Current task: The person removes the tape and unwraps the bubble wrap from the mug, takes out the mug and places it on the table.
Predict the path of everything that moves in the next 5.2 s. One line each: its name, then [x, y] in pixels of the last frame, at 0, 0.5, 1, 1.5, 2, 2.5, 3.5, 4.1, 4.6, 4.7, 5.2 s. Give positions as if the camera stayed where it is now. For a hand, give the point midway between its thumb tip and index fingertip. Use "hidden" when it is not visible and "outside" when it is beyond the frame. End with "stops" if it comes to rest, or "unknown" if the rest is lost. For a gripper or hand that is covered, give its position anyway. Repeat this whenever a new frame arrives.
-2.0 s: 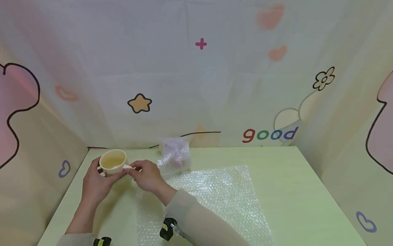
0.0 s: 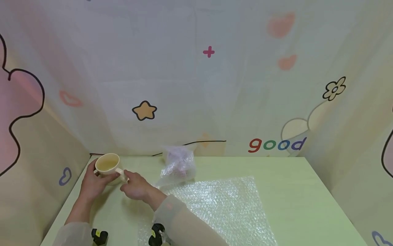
left hand: [117, 163] [110, 166] [118, 163] [144, 159] [162, 158] [166, 153] [172, 151] [174, 153] stops
right hand: [129, 175] [131, 172] [136, 170] [152, 164] [173, 158] [187, 151] [196, 149] [196, 152] [189, 156] stops

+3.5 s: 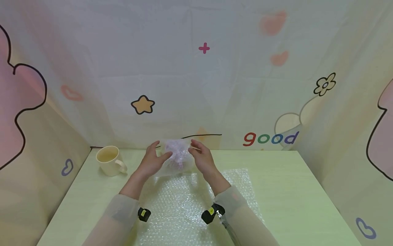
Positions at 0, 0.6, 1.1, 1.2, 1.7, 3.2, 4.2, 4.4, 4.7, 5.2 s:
bubble-wrapped purple mug: [177, 156] [178, 156] [178, 156] [178, 156] [178, 153] [186, 157] [195, 176] [197, 179] [199, 185] [204, 192]
left hand: [169, 145] [172, 146] [173, 148] [173, 148] [174, 146] [181, 148] [189, 165] [191, 169] [193, 175] [197, 181]
right hand: [192, 143] [193, 146] [186, 149] [185, 150] [186, 148] [193, 152] [203, 171] [204, 176] [206, 181] [210, 187]

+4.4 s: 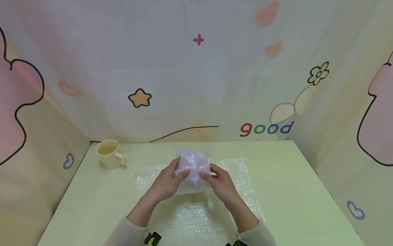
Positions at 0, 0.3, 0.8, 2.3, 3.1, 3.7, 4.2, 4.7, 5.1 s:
bubble-wrapped purple mug: [194, 169] [196, 174] [201, 181] [204, 177] [205, 176] stops
left hand: [189, 160] [191, 165] [195, 171] [199, 169] [200, 166] [199, 167] [199, 166] [199, 168] [200, 177]
right hand: [201, 166] [203, 171] [208, 176] [211, 173] [213, 172] [213, 173] [213, 170] [214, 165] [216, 164]

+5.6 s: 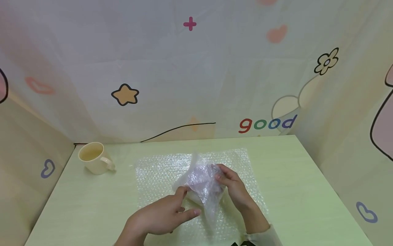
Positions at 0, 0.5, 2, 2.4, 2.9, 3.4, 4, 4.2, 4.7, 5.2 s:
bubble-wrapped purple mug: [203, 182] [203, 183] [209, 185] [209, 186] [210, 187] [203, 186] stops
left hand: [196, 193] [197, 197] [207, 175] [208, 175] [208, 172] [186, 157] [160, 156] [154, 158] [150, 162] [151, 166]
right hand: [213, 168] [212, 169] [209, 172] [208, 176] stops

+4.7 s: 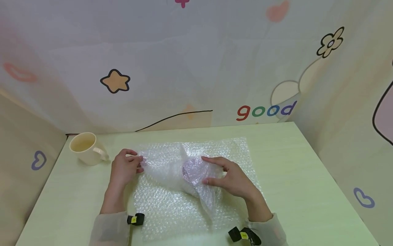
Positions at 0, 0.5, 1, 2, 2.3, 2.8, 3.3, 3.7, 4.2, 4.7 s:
left hand: [146, 153] [146, 157] [146, 156] [193, 163] [193, 163] unknown
right hand: [205, 167] [204, 167] [205, 166] [203, 166] [198, 166] [195, 167] [196, 166] [197, 165] [197, 165] [200, 164]

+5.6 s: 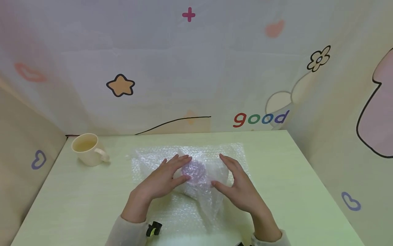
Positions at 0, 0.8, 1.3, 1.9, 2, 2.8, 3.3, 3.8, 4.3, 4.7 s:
right hand: [216, 166] [232, 167] [243, 172] [254, 177] [255, 179] [258, 187] [258, 188] [252, 183] [225, 174] [211, 167]

